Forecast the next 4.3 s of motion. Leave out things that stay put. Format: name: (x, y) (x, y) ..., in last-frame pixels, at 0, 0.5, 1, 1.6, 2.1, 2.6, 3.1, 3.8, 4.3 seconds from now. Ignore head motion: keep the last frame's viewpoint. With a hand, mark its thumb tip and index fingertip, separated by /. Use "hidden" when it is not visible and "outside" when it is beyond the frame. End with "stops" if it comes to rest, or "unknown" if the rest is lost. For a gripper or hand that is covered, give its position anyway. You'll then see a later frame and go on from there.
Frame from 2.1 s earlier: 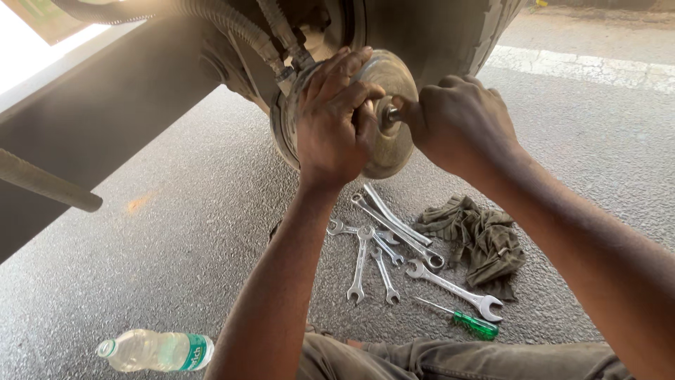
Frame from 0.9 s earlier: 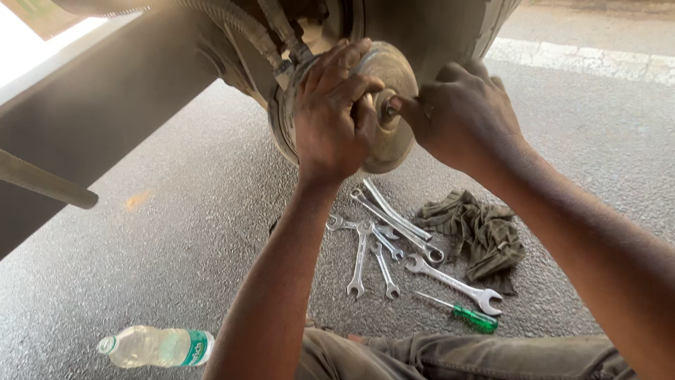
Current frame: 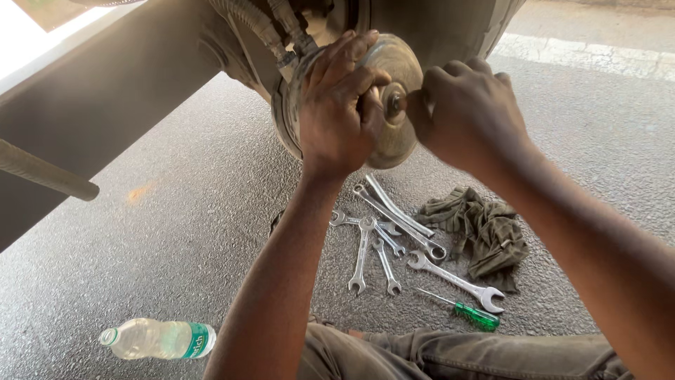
right hand: (407, 102)/(428, 106) (404, 100)/(424, 91) (406, 96)/(428, 94) (405, 97)/(425, 101) (400, 100)/(420, 98) (402, 96)/(421, 96) (399, 95)/(424, 111) (395, 97)/(422, 99) (399, 101)/(421, 108)

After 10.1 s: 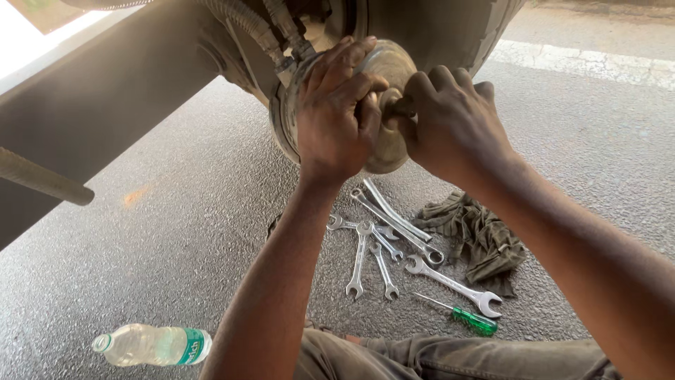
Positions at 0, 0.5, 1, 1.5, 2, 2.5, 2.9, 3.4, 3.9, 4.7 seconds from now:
right hand: (391, 112)/(409, 101) (392, 105)/(415, 110) (388, 106)/(413, 105) (388, 115)/(410, 122) (392, 102)/(404, 130) (387, 108)/(401, 124) (393, 101)/(403, 131) (392, 98)/(400, 132) (390, 106)/(409, 131) (390, 98)/(405, 126)

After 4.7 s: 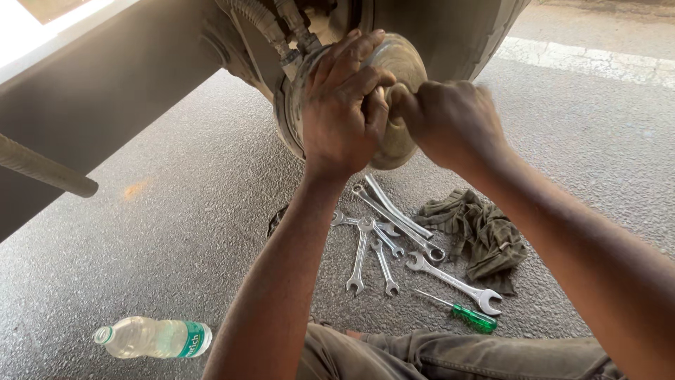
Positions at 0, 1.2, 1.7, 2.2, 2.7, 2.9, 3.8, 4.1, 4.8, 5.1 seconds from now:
right hand: (396, 93)/(410, 122) (388, 104)/(409, 100) (387, 104)/(409, 102) (393, 106)/(412, 100) (393, 104)/(416, 100) (396, 98)/(418, 100) (396, 88)/(406, 123) (392, 101)/(416, 103) (397, 91)/(413, 114) (392, 109)/(417, 97)

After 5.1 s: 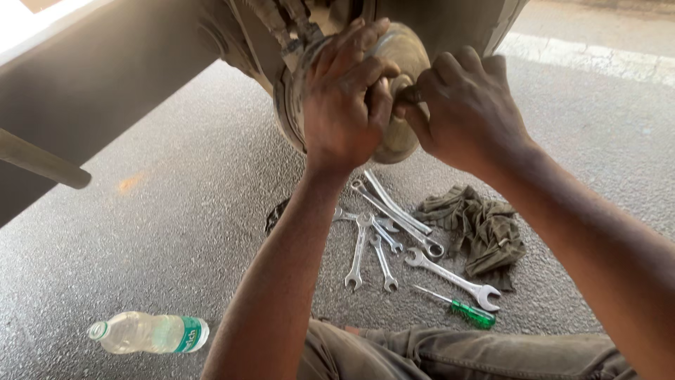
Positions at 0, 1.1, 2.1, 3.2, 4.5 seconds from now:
large silver open-ended wrench: (452, 278) (452, 278) (452, 278) (451, 273) (468, 122)
green-handled screwdriver: (459, 306) (459, 306) (459, 306) (461, 307) (503, 331)
right hand: (394, 105)/(418, 93) (392, 105)/(408, 96) (398, 81)/(415, 103) (451, 279)/(451, 275) (446, 120)/(441, 131)

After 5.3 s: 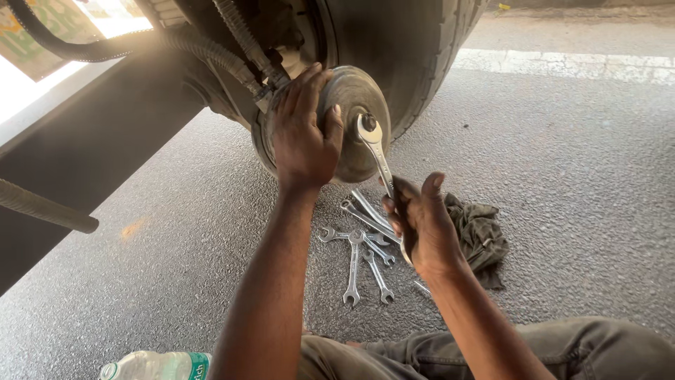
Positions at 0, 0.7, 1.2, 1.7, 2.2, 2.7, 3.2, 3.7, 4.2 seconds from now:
large silver open-ended wrench: (388, 185) (407, 194) (417, 149) (413, 150) (415, 155) (414, 154) (410, 158) (449, 266) (463, 300)
left hand: (329, 107)/(326, 73) (332, 109)/(329, 78) (330, 110)/(327, 80) (333, 112)/(329, 81) (333, 107)/(330, 78) (334, 103)/(331, 73) (332, 105)/(328, 74) (328, 107)/(329, 83) (326, 118)/(326, 92)
right hand: (441, 185)/(388, 183) (412, 191)/(397, 199) (407, 145)/(400, 152) (414, 146)/(403, 158) (426, 145)/(402, 159) (436, 143)/(404, 160) (414, 151)/(408, 164) (447, 272)/(445, 272) (468, 254)/(474, 223)

